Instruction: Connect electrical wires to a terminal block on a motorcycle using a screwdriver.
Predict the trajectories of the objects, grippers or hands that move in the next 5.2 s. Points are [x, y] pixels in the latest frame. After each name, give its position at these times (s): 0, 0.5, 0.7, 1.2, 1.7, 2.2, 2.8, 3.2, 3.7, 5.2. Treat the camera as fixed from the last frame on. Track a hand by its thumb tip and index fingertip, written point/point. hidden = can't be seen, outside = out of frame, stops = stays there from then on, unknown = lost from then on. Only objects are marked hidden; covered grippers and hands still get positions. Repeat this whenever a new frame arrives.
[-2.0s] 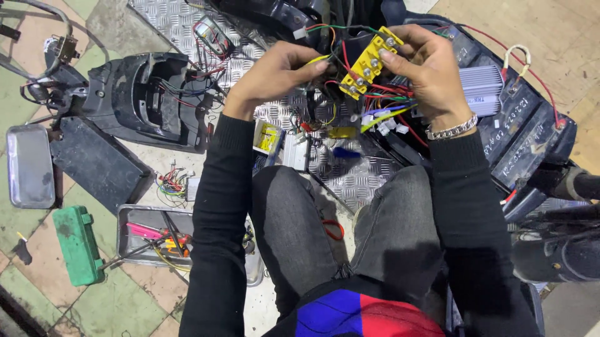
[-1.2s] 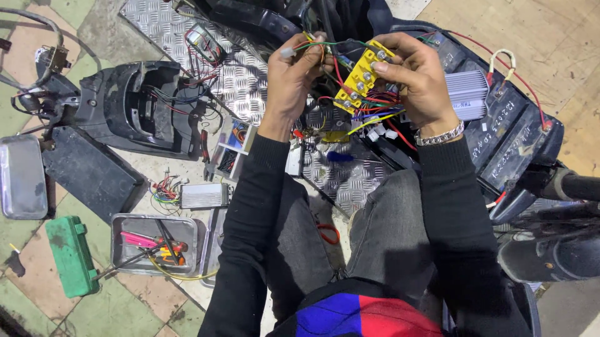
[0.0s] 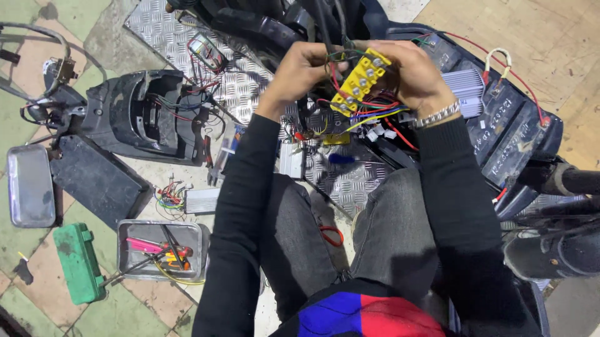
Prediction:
yellow terminal block: [360, 81] [355, 76] [354, 78] [364, 66] [364, 66] [364, 66] [364, 66] [364, 66] [364, 66] [397, 47]
cable with yellow, blue and green leads: [333, 51] [330, 45] [329, 44] [378, 32] [315, 57] [337, 73] [334, 71] [323, 65] [344, 73] [320, 56]
left hand: [344, 69]/[349, 58] [338, 68]/[337, 54] [335, 63]/[328, 49] [297, 61]/[297, 38] [311, 39]/[331, 32] [344, 67]/[349, 58] [345, 70]/[351, 60] [333, 53]/[340, 59] [359, 77]/[356, 75] [386, 55]/[383, 56]
right hand: [378, 46]/[358, 45] [379, 68]/[361, 46] [375, 81]/[350, 65] [382, 30]/[381, 19] [355, 37]/[350, 24] [377, 85]/[372, 84] [337, 112]/[343, 101] [366, 68]/[380, 26] [403, 25]/[414, 12] [380, 91]/[379, 75]

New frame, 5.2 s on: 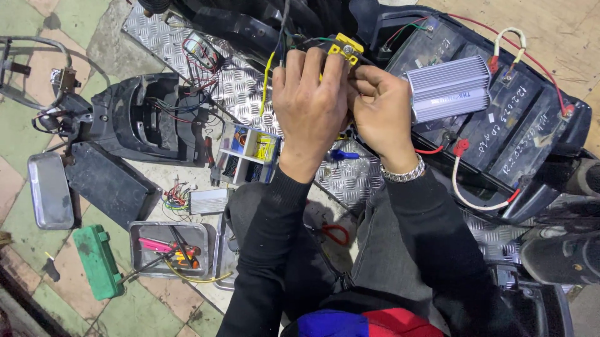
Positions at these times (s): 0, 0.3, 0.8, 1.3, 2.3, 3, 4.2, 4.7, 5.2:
yellow terminal block: [337, 58] [342, 56] [342, 56] [346, 56] [345, 67] [347, 63] [335, 81] stops
left hand: [339, 59]/[335, 61] [339, 68]/[339, 50] [345, 63]/[342, 46] [337, 64]/[334, 61] [342, 72]/[345, 54] [339, 59]/[330, 70] [316, 98]/[314, 83] [325, 60]/[320, 53] [328, 56]/[311, 56]
right hand: [345, 93]/[343, 75] [342, 87]/[342, 75] [348, 94]/[343, 75] [347, 93]/[343, 78] [342, 90]/[344, 84] [343, 92]/[346, 88] [340, 88]/[341, 83] [343, 87]/[343, 82] [343, 90]/[342, 77]

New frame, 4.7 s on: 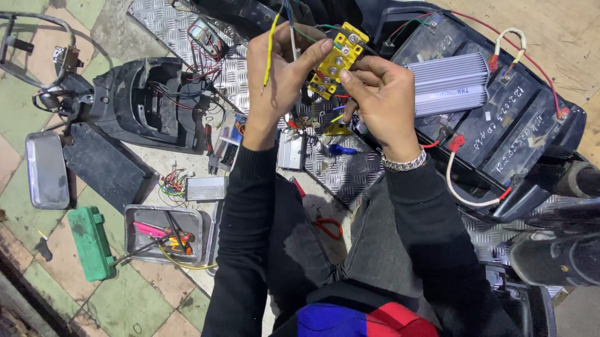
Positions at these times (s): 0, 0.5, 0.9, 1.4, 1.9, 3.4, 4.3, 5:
yellow terminal block: [337, 61] [338, 58] [329, 55] [326, 51] [330, 57] [338, 60] [340, 55] [346, 47]
cable with yellow, blue and green leads: [281, 42] [284, 40] [273, 38] [266, 37] [269, 39] [279, 38] [270, 38] [270, 38]
green controller wire: hidden hidden [347, 102] [334, 99] hidden [370, 73] [369, 76] [371, 80]
left hand: [328, 45]/[323, 38] [331, 42]/[314, 40] [320, 38]/[307, 41] [318, 33]/[304, 40] [320, 41]/[309, 41] [331, 46]/[316, 44] [329, 82]/[330, 66] [345, 63]/[346, 46]
right hand: [344, 76]/[345, 71] [344, 78]/[344, 66] [367, 114]/[360, 103] [337, 103]/[335, 98] [338, 101]/[346, 98] [350, 62]/[356, 54] [349, 62]/[352, 59] [349, 67]/[351, 58]

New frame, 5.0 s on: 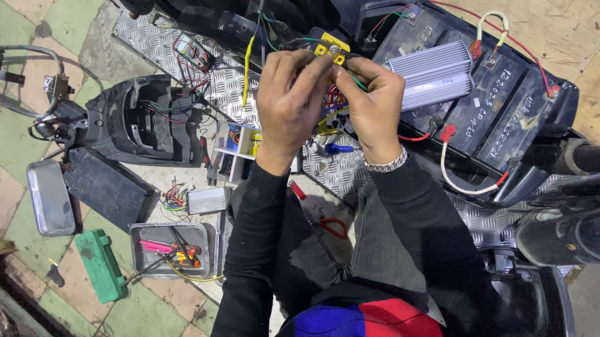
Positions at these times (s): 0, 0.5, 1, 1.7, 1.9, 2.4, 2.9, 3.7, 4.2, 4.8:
green controller wire: [358, 82] hidden hidden hidden hidden hidden hidden hidden hidden [334, 73]
left hand: [329, 70]/[328, 54] [327, 69]/[323, 56] [324, 68]/[322, 46] [326, 68]/[321, 58] [330, 67]/[314, 60] stops
right hand: [334, 72]/[335, 62] [345, 63]/[335, 68] [344, 61]/[336, 62] [344, 62]/[335, 71] [343, 63]/[330, 71] [343, 63]/[330, 71] [343, 62]/[331, 72] [343, 62]/[332, 73] [343, 62]/[332, 75] [346, 66]/[334, 70]

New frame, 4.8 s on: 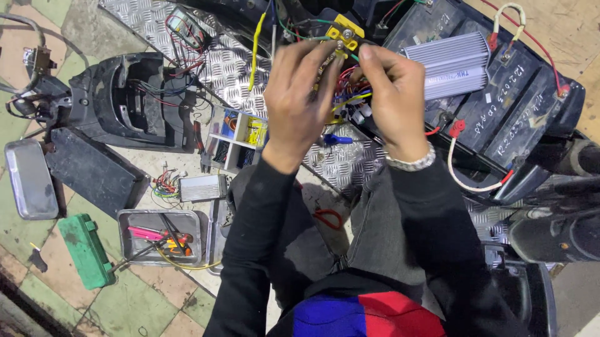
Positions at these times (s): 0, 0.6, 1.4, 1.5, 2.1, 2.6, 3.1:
yellow terminal block: [341, 42] [325, 51] [324, 44] [325, 42] stops
green controller wire: [356, 59] [343, 56] stops
left hand: [339, 61]/[334, 42] [329, 112]/[328, 103] [321, 56]/[316, 43] [324, 49]/[313, 56] [324, 56]/[316, 42] [321, 48]/[313, 47] [323, 53]/[319, 42]
right hand: [364, 53]/[350, 57] [342, 110]/[340, 93] [353, 71]/[355, 70] stops

